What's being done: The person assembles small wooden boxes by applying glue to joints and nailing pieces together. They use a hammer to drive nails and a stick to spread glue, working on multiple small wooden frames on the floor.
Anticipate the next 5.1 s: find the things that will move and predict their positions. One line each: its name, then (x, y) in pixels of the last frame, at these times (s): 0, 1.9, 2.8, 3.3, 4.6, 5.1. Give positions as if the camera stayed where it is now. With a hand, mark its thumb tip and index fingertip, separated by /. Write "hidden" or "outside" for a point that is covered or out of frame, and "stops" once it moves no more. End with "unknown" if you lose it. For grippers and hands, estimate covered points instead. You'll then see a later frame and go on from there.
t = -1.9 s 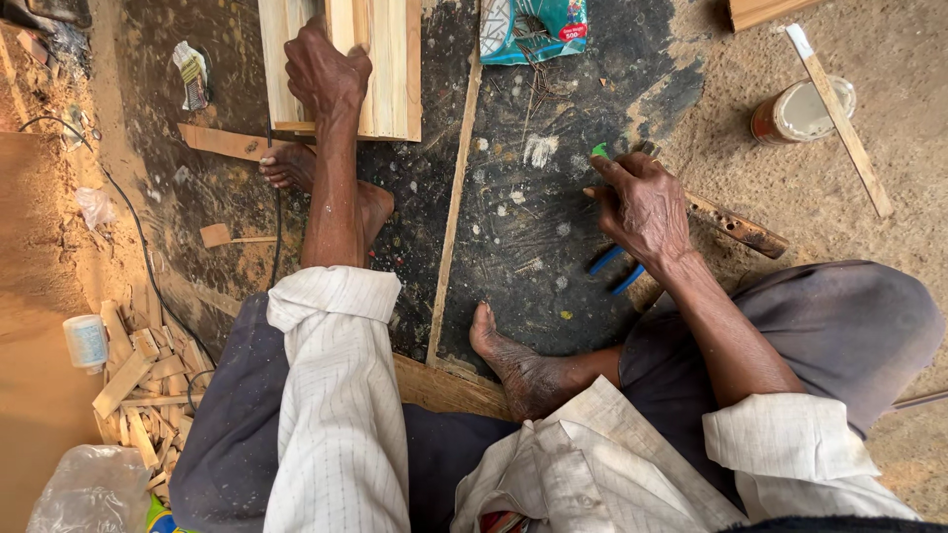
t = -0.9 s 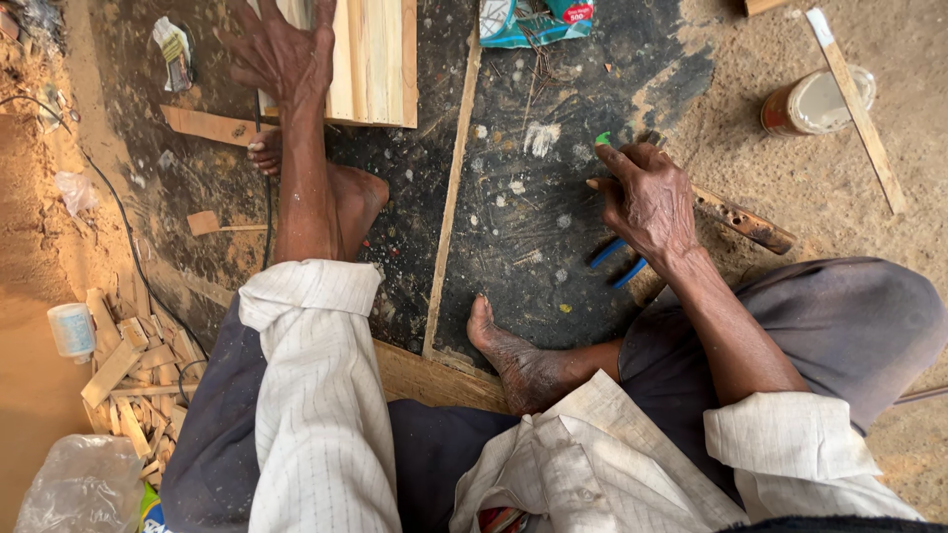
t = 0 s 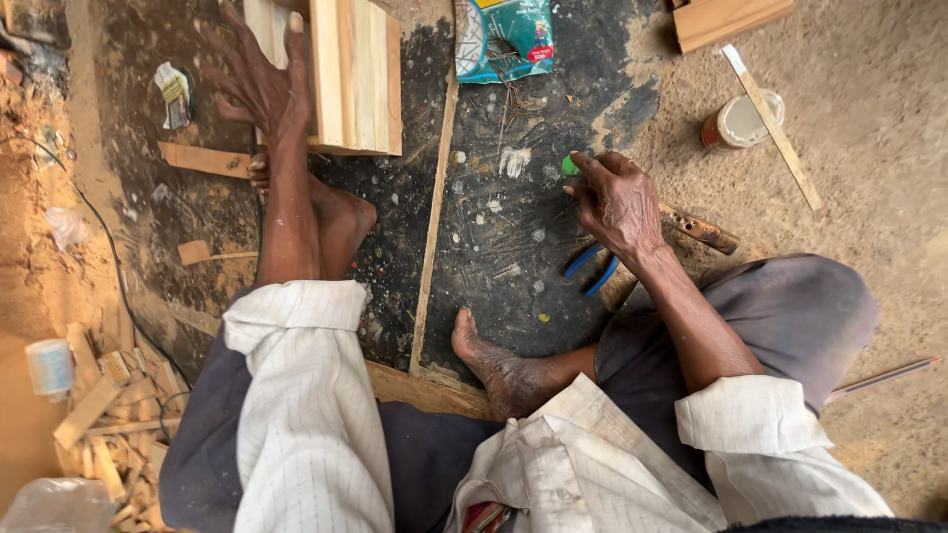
right hand: (579, 187)/(574, 155) (600, 222)/(588, 198) (606, 214)/(589, 185) (599, 216)/(587, 186) (583, 226)/(579, 202) (595, 231)/(584, 202)

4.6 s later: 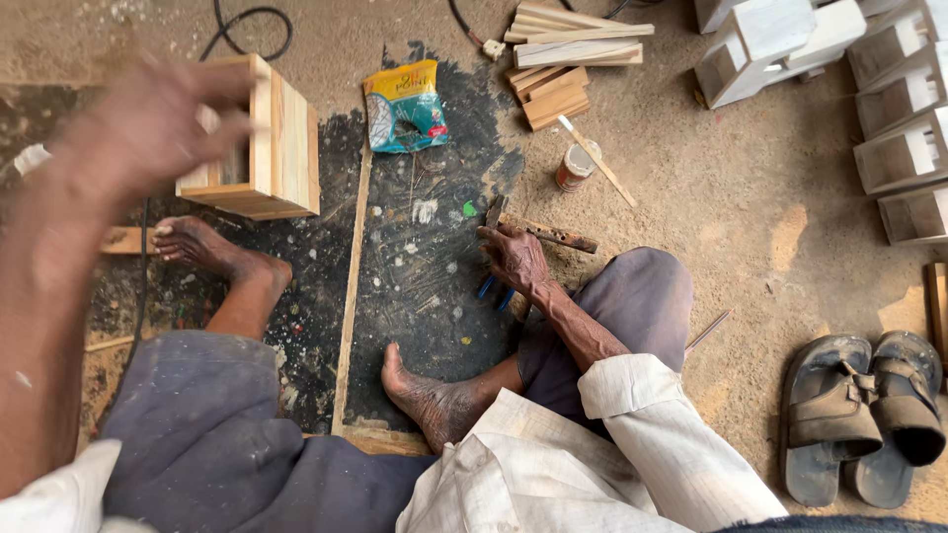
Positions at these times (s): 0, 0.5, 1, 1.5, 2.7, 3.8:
left hand: (253, 140)/(253, 93) (262, 268)/(264, 236) (152, 360)/(158, 318) (150, 454)/(146, 423) outside outside

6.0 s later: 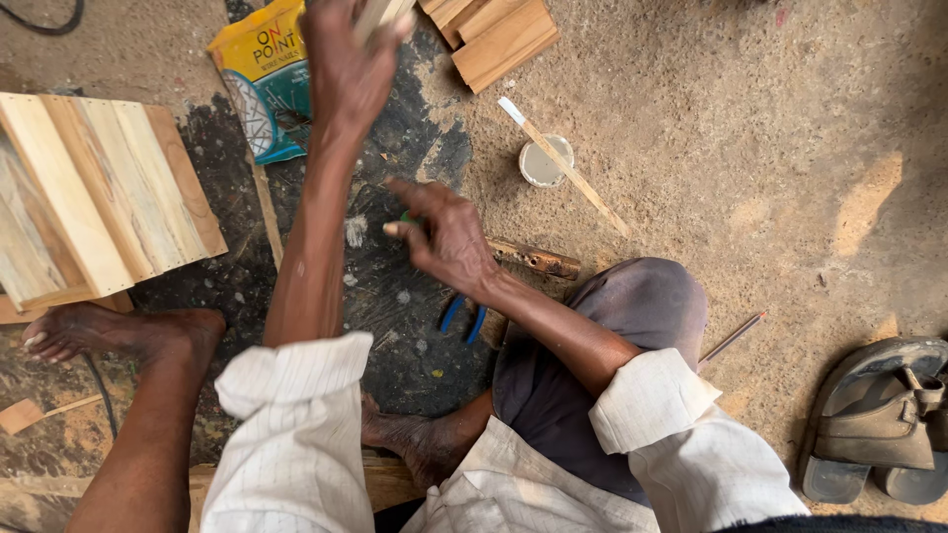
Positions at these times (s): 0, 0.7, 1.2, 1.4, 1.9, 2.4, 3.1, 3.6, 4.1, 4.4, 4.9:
long pale greyish wooden slat: (388, 15) (418, 223) (411, 237) (408, 243) (408, 219) (408, 237) (416, 244) stops
long cream wooden slat: (372, 15) (428, 178) (406, 227) (398, 245) (394, 196) (383, 215) (380, 252) (372, 270) (383, 254) (396, 240) (401, 254)
short orange-brown wooden block: (504, 43) (504, 43) (506, 43) (465, 60) (369, 231) (372, 255) (374, 291) (360, 310) (373, 298) (388, 277) (398, 280)
left hand: (394, 24)/outside (444, 111)/(425, 47) (476, 74)/(478, 12) (442, 85)/(428, 21) (378, 262)/(353, 228) (407, 267)/(368, 232) (399, 290)/(378, 248) (388, 309)/(371, 262) (399, 297)/(362, 252) (420, 276)/(372, 238) (428, 279)/(376, 239)
right hand: (411, 225)/(393, 182) (415, 202)/(416, 194) (420, 223)/(420, 203) (407, 218)/(398, 201) (406, 195)/(409, 189) (399, 227)/(390, 207) (405, 201)/(395, 201) (417, 204)/(381, 184) (418, 216)/(394, 189) (410, 224)/(395, 191) (403, 239)/(386, 191)

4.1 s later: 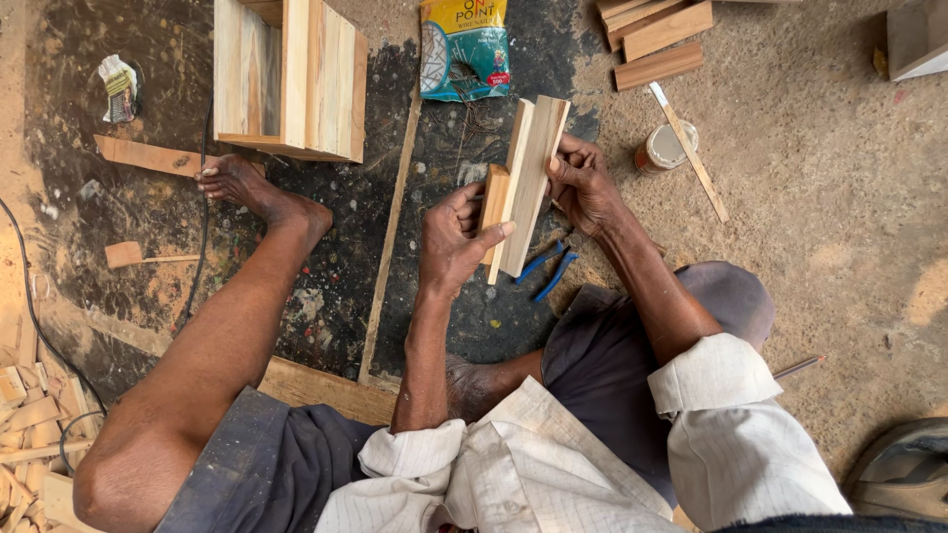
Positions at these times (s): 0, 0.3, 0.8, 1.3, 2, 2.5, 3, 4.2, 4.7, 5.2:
hammer with wooden handle: (631, 233) (631, 233) (631, 233) (631, 233) (631, 233) (631, 233) (631, 233) (631, 233) (631, 233) (571, 223)
long pale greyish wooden slat: (536, 187) (534, 193) (533, 194) (533, 189) (531, 189) (527, 190) (499, 181) (489, 200) (495, 194) (502, 188)
long cream wooden slat: (512, 181) (522, 178) (522, 191) (451, 198) (403, 211) (400, 223) stops
short orange-brown wooden block: (493, 212) (506, 205) (511, 212) (441, 212) (395, 232) (389, 244) stops
left hand: (507, 227)/(487, 184) (524, 222)/(495, 179) (529, 227)/(496, 183) (459, 226)/(430, 193) (408, 249)/(379, 222) (473, 211)/(458, 186) (512, 221)/(469, 170) (282, 223)/(245, 178) (282, 224)/(230, 165) (276, 216)/(207, 171)
right hand: (549, 163)/(532, 141) (535, 172)/(529, 146) (527, 181)/(525, 140) (533, 173)/(532, 128) (530, 178)/(525, 140) (528, 173)/(527, 130) (512, 208)/(504, 151) (543, 185)/(531, 160) (585, 202)/(570, 178) (588, 245)/(574, 209)

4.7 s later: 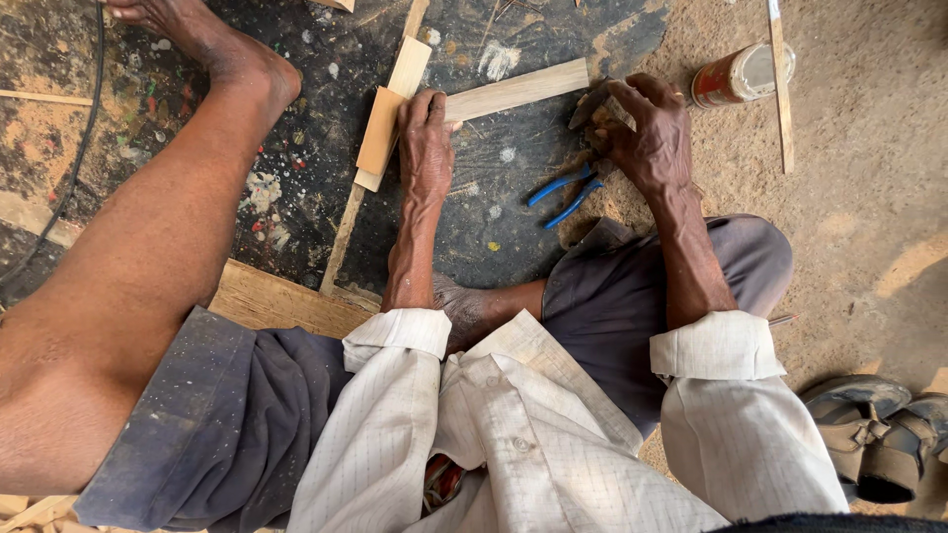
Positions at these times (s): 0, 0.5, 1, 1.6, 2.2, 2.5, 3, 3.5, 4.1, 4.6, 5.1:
hammer with wooden handle: (615, 133) (626, 145) (618, 146) (621, 146) (631, 164) (644, 130) (636, 119) (626, 114) (641, 103) (626, 108) (629, 107)
left hand: (224, 77)/outside (213, 63)/outside outside (528, 86)/(548, 71) (587, 62)/(594, 35) (589, 68)/(588, 34) (589, 73)/(582, 34) (588, 72)/(582, 35) (595, 81)/(587, 46) (593, 77)/(583, 35) (594, 74)/(584, 34)
right hand: (612, 124)/(605, 90) (606, 173)/(602, 129) (618, 158)/(608, 130) (621, 156)/(611, 126) (631, 176)/(637, 140) (643, 144)/(665, 110) (623, 127)/(644, 94) (630, 132)/(632, 100) (638, 132)/(645, 97) (629, 135)/(628, 96) (630, 133)/(627, 94)

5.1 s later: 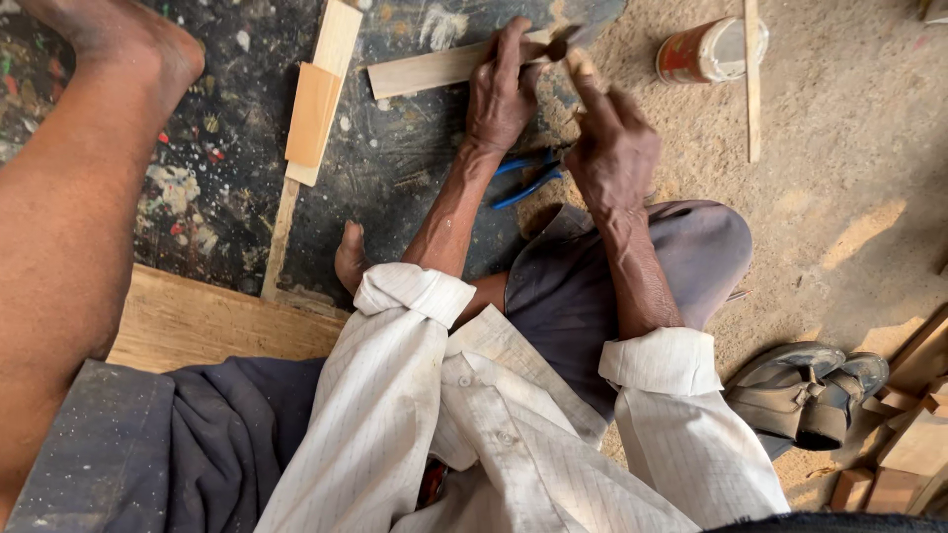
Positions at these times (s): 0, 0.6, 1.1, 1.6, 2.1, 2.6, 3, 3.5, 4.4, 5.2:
hammer with wooden handle: (587, 80) (617, 78) (551, 110) (532, 118) (521, 130) (514, 133) (512, 132) (510, 132) (457, 55) (454, 60)
long pale greyish wooden slat: (458, 65) (463, 53) (483, 28) (483, 28) (483, 28) (485, 27) (484, 25) (489, 25) (497, 23) (498, 19)
left hand: (548, 42)/outside (551, 24)/outside outside unknown
right hand: (588, 108)/(585, 66) (608, 105)/(622, 66) (569, 129)/(550, 91) (537, 139)/(531, 88) (527, 152)/(520, 105) (513, 155)/(511, 109) (513, 155)/(510, 109) (512, 154)/(506, 107) (471, 77)/(449, 41) (465, 84)/(448, 44)

